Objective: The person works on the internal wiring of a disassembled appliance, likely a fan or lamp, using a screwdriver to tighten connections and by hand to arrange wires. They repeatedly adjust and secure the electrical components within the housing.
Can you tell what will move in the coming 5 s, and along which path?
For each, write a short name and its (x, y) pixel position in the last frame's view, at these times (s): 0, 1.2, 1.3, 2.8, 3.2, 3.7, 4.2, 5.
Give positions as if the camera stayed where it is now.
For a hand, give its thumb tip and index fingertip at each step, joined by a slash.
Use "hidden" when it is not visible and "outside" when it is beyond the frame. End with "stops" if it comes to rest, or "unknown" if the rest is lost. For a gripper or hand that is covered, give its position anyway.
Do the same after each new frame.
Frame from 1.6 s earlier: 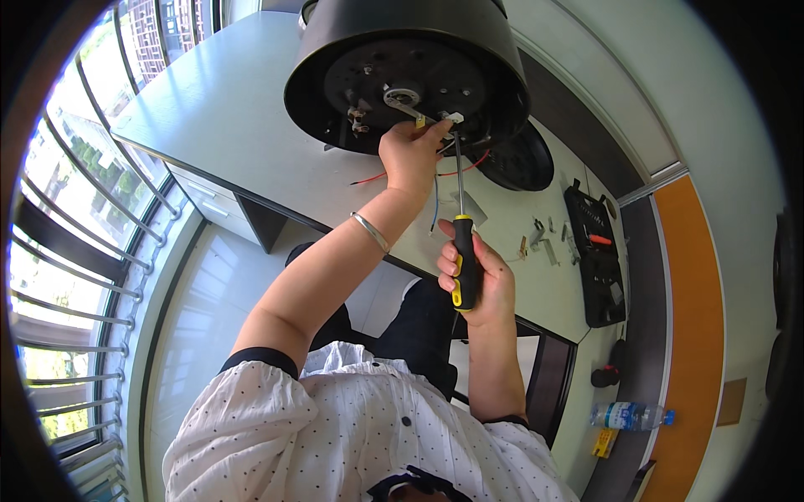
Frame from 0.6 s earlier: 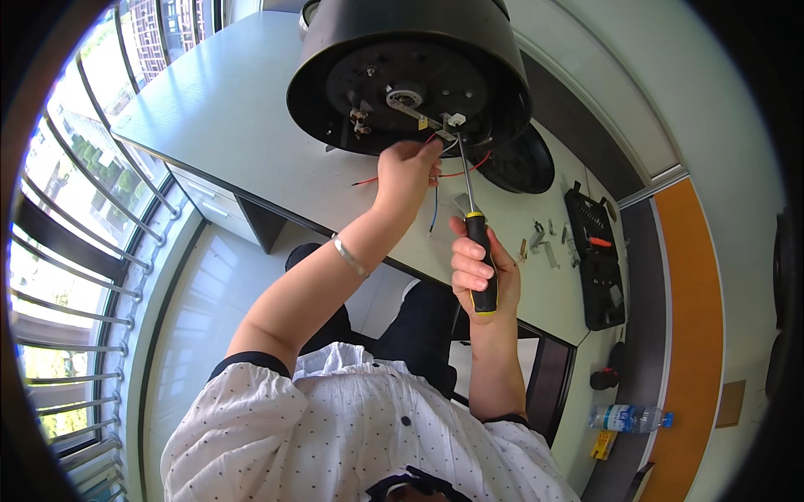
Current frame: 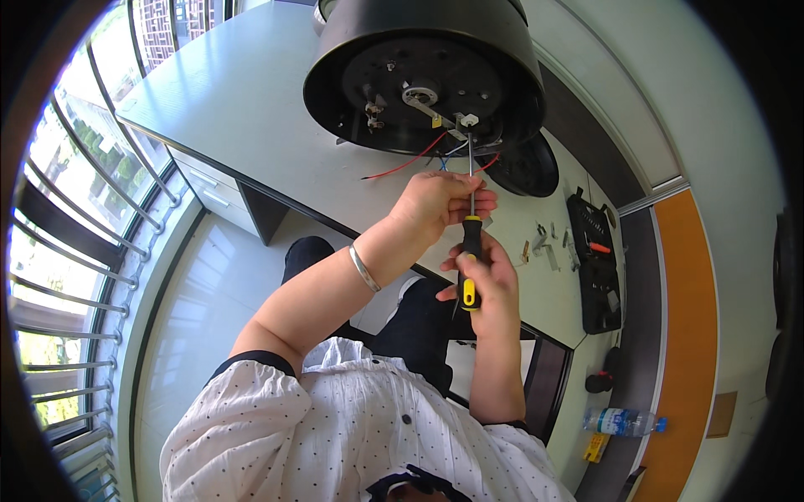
black and yellow screwdriver: (472, 230) (468, 225) (469, 226) (466, 221) (461, 221) (471, 222) (484, 240) (479, 260)
left hand: (474, 174)/(480, 184) (467, 168)/(475, 179) (467, 167)/(476, 179) (456, 163)/(460, 170) (461, 163)/(458, 171) (462, 161)/(462, 169) (458, 139)/(460, 128) (460, 118)/(449, 120)
right hand: (467, 255)/(465, 230) (473, 259)/(456, 235) (477, 258)/(457, 235) (492, 244)/(461, 225) (459, 253)/(456, 223) (489, 248)/(463, 226) (482, 271)/(471, 242) (477, 294)/(470, 262)

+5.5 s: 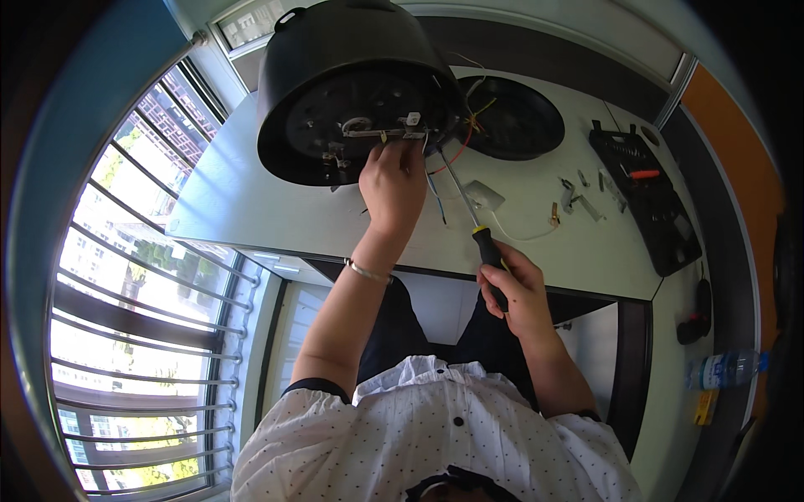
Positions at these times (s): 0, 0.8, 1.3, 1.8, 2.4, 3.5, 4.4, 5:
black and yellow screwdriver: (484, 238) (459, 215) (460, 214) (461, 214) (466, 212) (470, 209) stops
left hand: (415, 143)/(408, 142) (436, 173)/(452, 172) (438, 171)/(454, 172) (438, 170)/(448, 173) (445, 167)/(453, 173) (446, 160)/(459, 166) (445, 155)/(454, 162) (441, 154)/(453, 159)
right hand: (486, 270)/(479, 242) (455, 246)/(458, 218) (457, 244)/(459, 219) (455, 249)/(462, 216) (464, 247)/(472, 212) (490, 227)/(466, 217) (491, 220)/(464, 214) (495, 219)/(461, 216)

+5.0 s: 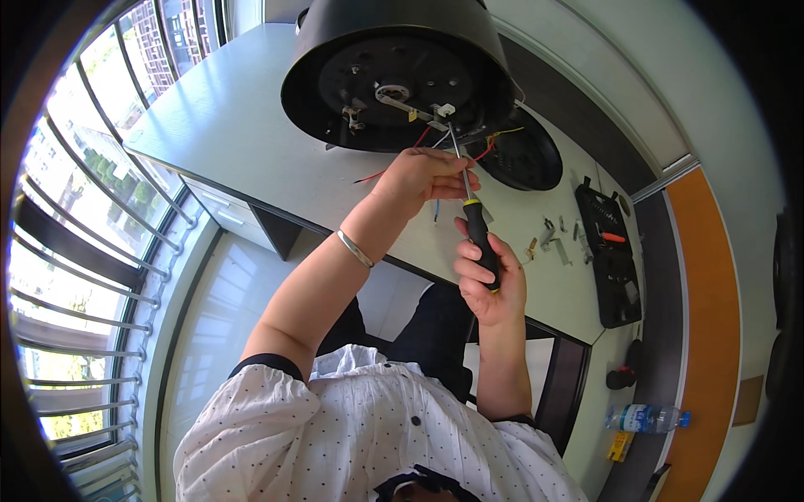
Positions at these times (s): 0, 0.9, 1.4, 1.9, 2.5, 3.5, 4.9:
black and yellow screwdriver: (475, 215) (476, 211) (481, 237) (476, 271) (490, 274) (498, 277) (518, 133)
bundle of red, blue and white wires: (438, 141) (438, 141) (438, 141) (438, 141) (438, 141) (438, 141) (473, 139)
left hand: (461, 158)/(468, 166) (462, 155)/(466, 162) (443, 133)/(434, 124) (437, 110)/(422, 113) (409, 139)/(405, 135) (405, 113)/(408, 119) (463, 140)/(459, 131)
right hand: (494, 238)/(462, 224) (497, 232)/(459, 220) (489, 258)/(459, 251) (476, 294)/(455, 286) (484, 298)/(469, 292) (488, 300)/(479, 315) (498, 144)/(491, 135)

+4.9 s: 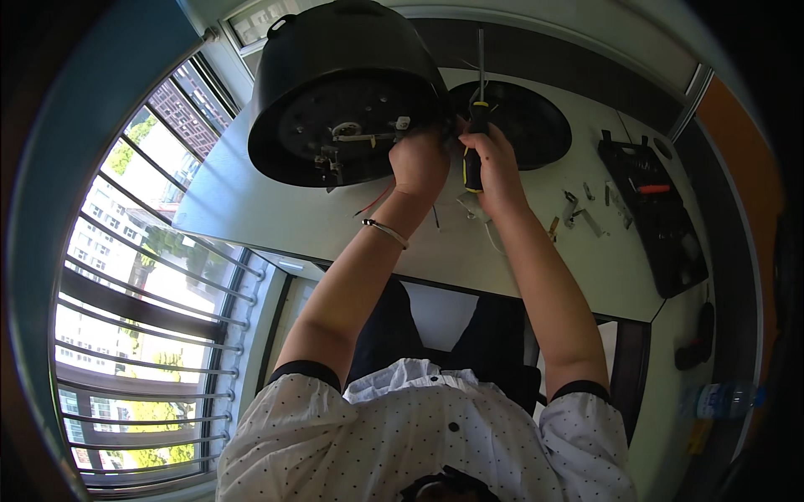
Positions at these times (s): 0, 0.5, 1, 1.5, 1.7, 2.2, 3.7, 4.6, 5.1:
black and yellow screwdriver: (479, 115) (510, 134) (581, 216) (614, 217) (616, 217) (610, 211) (622, 218) stops
black round cooker housing: (348, 95) (348, 95) (348, 95) (348, 95) (348, 95) (352, 98) (327, 100) (361, 96) (367, 95)
bundle of red, blue and white wires: (448, 138) (452, 140) (433, 177) stops
left hand: (448, 141)/(442, 134) (442, 135)/(441, 137) (432, 144)/(435, 126) (370, 93)/(369, 76) (354, 82)/(354, 58) (316, 67)/(340, 40) (234, 107)/(238, 78) (252, 101)/(260, 67) (262, 101)/(267, 63)
right hand: (466, 134)/(461, 128) (499, 149)/(489, 141) (581, 248)/(591, 230) (616, 238)/(628, 221) (619, 236)/(629, 220) (610, 222)/(623, 210) (485, 241)/(499, 214) (413, 174)/(426, 144) (412, 175)/(425, 148)

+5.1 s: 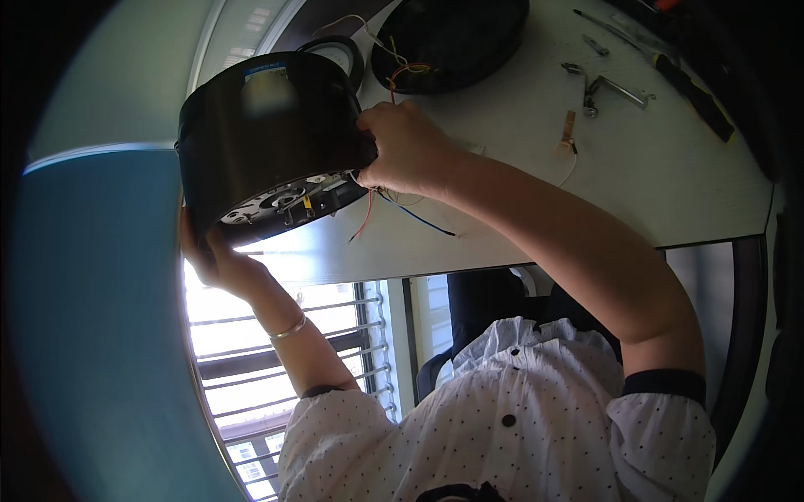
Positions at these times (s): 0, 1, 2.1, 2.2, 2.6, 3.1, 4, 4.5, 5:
bundle of red, blue and white wires: (378, 193) (378, 193) (378, 193) (378, 193) (392, 170) (392, 173) (349, 189) (346, 182) (348, 175)
left hand: (207, 230)/(185, 210) (257, 245)/(238, 248) (272, 238)/(257, 237) (270, 244)/(254, 245) (385, 204)/(381, 192) (379, 181)/(393, 170) (331, 187)/(327, 176) (330, 180)/(324, 169) (353, 193)/(343, 182)
right hand: (369, 174)/(368, 135) (443, 181)/(430, 146) (432, 135)/(430, 120) (439, 146)/(438, 130) (419, 196)/(423, 173) (411, 198)/(402, 185) (375, 202)/(356, 183) (345, 179)/(343, 169) (359, 167)/(356, 156)

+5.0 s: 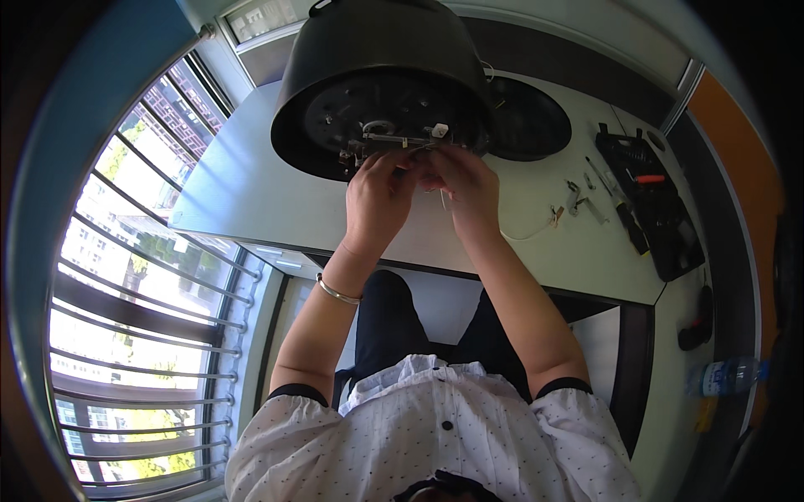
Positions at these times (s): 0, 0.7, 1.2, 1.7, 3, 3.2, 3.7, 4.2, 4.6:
bundle of red, blue and white wires: (421, 154) (424, 167) (430, 157) (434, 150) (435, 153) (437, 153) (442, 151) stops
left hand: (418, 169)/(412, 156) (420, 166)/(420, 160) (425, 150)/(429, 149) (424, 140)/(422, 141) (419, 135)/(417, 119) (422, 138)/(418, 123) (434, 133)/(428, 128) (430, 130)/(420, 126) (423, 127)/(418, 127)
right hand: (437, 155)/(432, 146) (441, 166)/(436, 150) (439, 166)/(446, 143) (461, 142)/(454, 129) (458, 143)/(455, 136) (462, 136)/(457, 129) (475, 138)/(471, 125) (476, 142)/(472, 130) (475, 141)/(471, 131)

